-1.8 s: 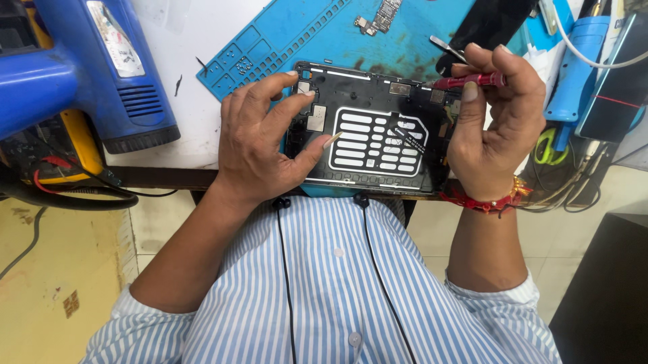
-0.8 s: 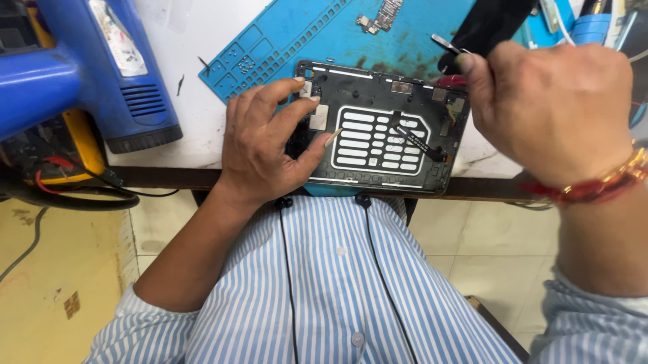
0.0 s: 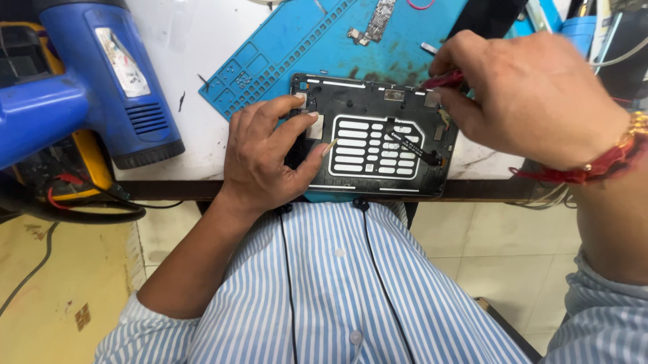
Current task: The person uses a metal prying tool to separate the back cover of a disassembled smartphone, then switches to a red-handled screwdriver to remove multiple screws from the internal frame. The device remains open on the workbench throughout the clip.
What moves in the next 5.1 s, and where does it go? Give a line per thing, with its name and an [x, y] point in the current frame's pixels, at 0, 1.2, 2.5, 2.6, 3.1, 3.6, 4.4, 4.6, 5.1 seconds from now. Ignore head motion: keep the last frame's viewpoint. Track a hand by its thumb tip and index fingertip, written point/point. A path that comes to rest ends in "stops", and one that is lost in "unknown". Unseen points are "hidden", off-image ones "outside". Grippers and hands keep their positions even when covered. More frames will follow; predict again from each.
red-handled screwdriver: [446, 80] [269, 87] [316, 105] [317, 105] [320, 108] stops
left hand: [326, 147]/[313, 118] [259, 120]/[213, 84] [283, 122]/[277, 111] [284, 121]/[276, 111] [283, 123]/[275, 113] [284, 123]/[276, 113] [285, 122]/[278, 112] [285, 122]/[278, 112] [304, 130]/[280, 99]
right hand: [445, 85]/[470, 80] [263, 96]/[260, 61] [313, 112]/[321, 69] [314, 109]/[323, 66] [319, 111]/[327, 75] [319, 111]/[327, 77] [317, 113]/[324, 80] [316, 112]/[324, 79] [329, 115]/[344, 77]

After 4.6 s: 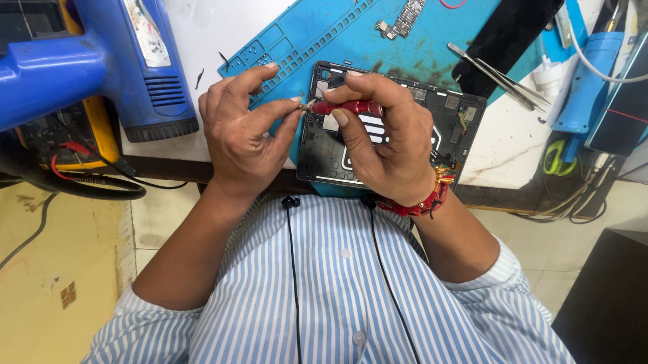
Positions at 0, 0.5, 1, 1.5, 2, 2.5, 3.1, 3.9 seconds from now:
red-handled screwdriver: [344, 107] [347, 107] [553, 118] [545, 118] [547, 113] [541, 109] [482, 191] [381, 75]
black opened tablet frame: [389, 130] [389, 130] [401, 136] [403, 137] [399, 137] [397, 136] [402, 137] [386, 128]
left hand: [300, 114]/[295, 103] [319, 125]/[299, 91] [349, 171]/[331, 98] [346, 167]/[331, 99] [340, 161]/[331, 99] [339, 158]/[329, 100] [334, 192]/[315, 135] [316, 169]/[300, 159]
right hand: [338, 108]/[352, 74] [349, 111]/[373, 74] [551, 118]/[604, 109] [534, 106]/[572, 102] [538, 109]/[568, 115] [530, 111]/[557, 116] [518, 160]/[495, 157] [396, 72]/[410, 48]

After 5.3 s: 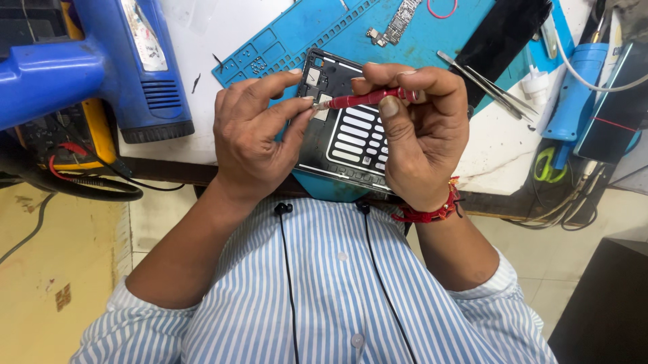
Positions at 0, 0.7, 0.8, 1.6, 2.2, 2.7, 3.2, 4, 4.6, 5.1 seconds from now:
red-handled screwdriver: [367, 99] [393, 82] [394, 81] [394, 91] [405, 90] [400, 95] [404, 67] [342, 64] [454, 124] [417, 135]
black opened tablet frame: [375, 126] [369, 128] [370, 128] [368, 126] [370, 125] [372, 127] [374, 128] [374, 128] [386, 128] [388, 129]
left hand: [309, 112]/[305, 100] [327, 147]/[291, 75] [327, 148]/[292, 78] [328, 148]/[296, 83] [320, 142]/[299, 84] [317, 142]/[297, 87] [298, 117]/[245, 63] [311, 108]/[285, 63] [356, 132]/[355, 103] [344, 140]/[347, 115]
right hand: [385, 103]/[401, 88] [399, 81]/[401, 59] [399, 80]/[402, 60] [391, 88]/[411, 83] [402, 93]/[431, 91] [398, 96]/[439, 92] [384, 71]/[403, 67] [349, 70]/[366, 37] [450, 128]/[483, 111] [415, 142]/[447, 124]

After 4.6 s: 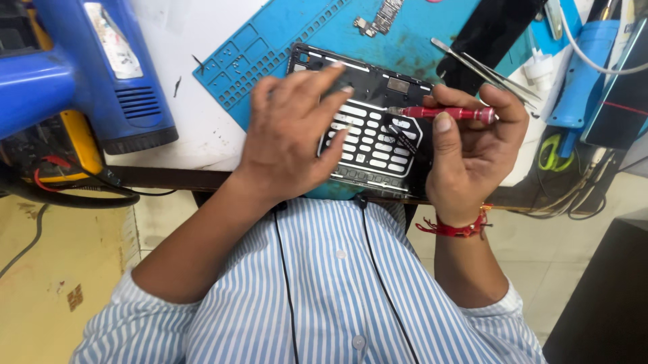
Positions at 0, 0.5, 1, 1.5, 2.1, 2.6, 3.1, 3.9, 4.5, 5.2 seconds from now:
red-handled screwdriver: [443, 113] [405, 127] [416, 134] [396, 143] [401, 52] [397, 52] [406, 43] [389, 51] [430, 78] [405, 128]
black opened tablet frame: [371, 122] [373, 122] [373, 124] [371, 124] [357, 122] [356, 121] [359, 118] [359, 123] [361, 125] [368, 120]
left hand: [341, 127]/[340, 96] [330, 136]/[331, 109] [352, 143]/[347, 135] [352, 149]/[342, 127] [328, 143]/[303, 106] [326, 142]/[304, 108] [327, 142]/[306, 112] [324, 142]/[308, 115] [329, 147]/[313, 119] [345, 148]/[340, 123]
right hand: [439, 118]/[474, 98] [404, 134]/[435, 114] [420, 140]/[455, 120] [397, 144]/[422, 121] [401, 52]/[420, 20] [397, 50]/[409, 22] [385, 54]/[414, 41] [388, 54]/[415, 42] [412, 79]/[432, 54] [410, 131]/[438, 113]

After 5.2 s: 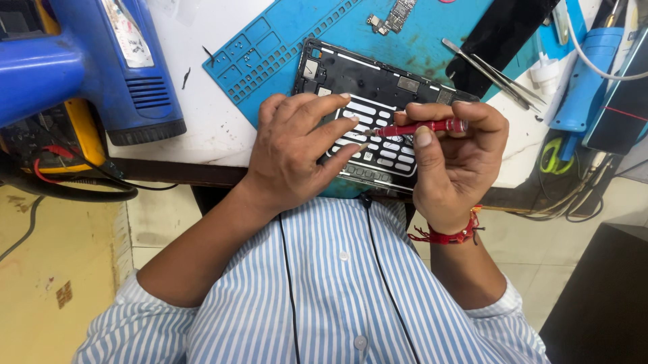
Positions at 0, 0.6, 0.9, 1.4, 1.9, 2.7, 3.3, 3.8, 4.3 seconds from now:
red-handled screwdriver: [417, 128] [423, 128] [427, 129] [397, 130] [404, 133] [401, 144] [399, 141] [393, 145] [382, 148]
left hand: [354, 148]/[351, 122] [356, 142]/[355, 129] [358, 148]/[354, 117] [356, 148]/[346, 115] [347, 142]/[342, 135] stops
right hand: [422, 132]/[452, 114] [430, 130]/[462, 112] [432, 131]/[464, 113] [399, 135]/[426, 120] [411, 139]/[439, 122] [403, 151]/[436, 138] [403, 151]/[435, 134] [395, 154]/[427, 140] [384, 153]/[400, 138]

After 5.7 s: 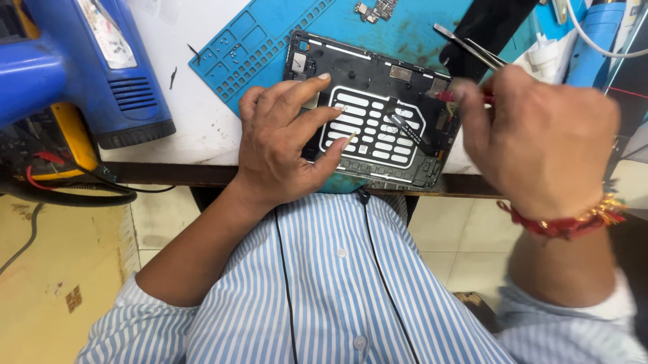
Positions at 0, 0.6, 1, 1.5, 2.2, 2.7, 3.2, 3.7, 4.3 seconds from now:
red-handled screwdriver: [474, 97] [476, 88] [464, 86] [463, 92] [421, 143] [413, 149] [418, 148] [414, 147] [395, 147]
black opened tablet frame: [369, 114] [373, 111] [370, 113] [377, 100] [378, 97] [381, 97] [381, 97] [380, 96] [381, 91]
left hand: [343, 140]/[333, 112] [328, 129]/[329, 103] [332, 147]/[317, 100] [308, 142]/[287, 79] [351, 157]/[339, 132] [349, 147]/[345, 139] [354, 149]/[349, 140] [354, 148]/[350, 137] [345, 143]/[339, 129]
right hand: [453, 92]/[486, 92] [460, 91]/[492, 92] [452, 93]/[491, 90] [457, 98]/[485, 69] [437, 154]/[465, 143] [432, 158]/[458, 150] [438, 154]/[468, 143] [433, 156]/[464, 142] [406, 154]/[434, 131]

